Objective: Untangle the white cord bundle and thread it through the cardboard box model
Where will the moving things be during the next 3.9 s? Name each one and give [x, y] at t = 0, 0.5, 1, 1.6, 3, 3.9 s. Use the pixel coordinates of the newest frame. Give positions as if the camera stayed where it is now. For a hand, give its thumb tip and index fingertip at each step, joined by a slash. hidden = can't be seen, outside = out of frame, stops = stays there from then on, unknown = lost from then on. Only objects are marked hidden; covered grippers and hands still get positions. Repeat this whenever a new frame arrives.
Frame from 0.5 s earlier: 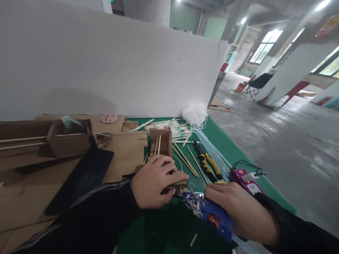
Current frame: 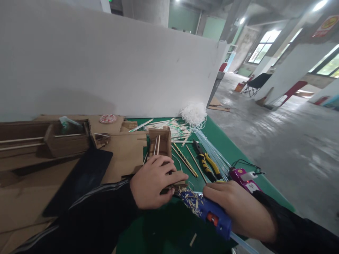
blue hot glue gun: [208, 210] [209, 210] [211, 210] [215, 209] [218, 208] [220, 208]
right hand: [206, 213]/[211, 209] [207, 213]/[213, 210] [208, 211]/[213, 209] [210, 211]/[215, 208] [215, 208]/[221, 208] [215, 207]/[223, 209]

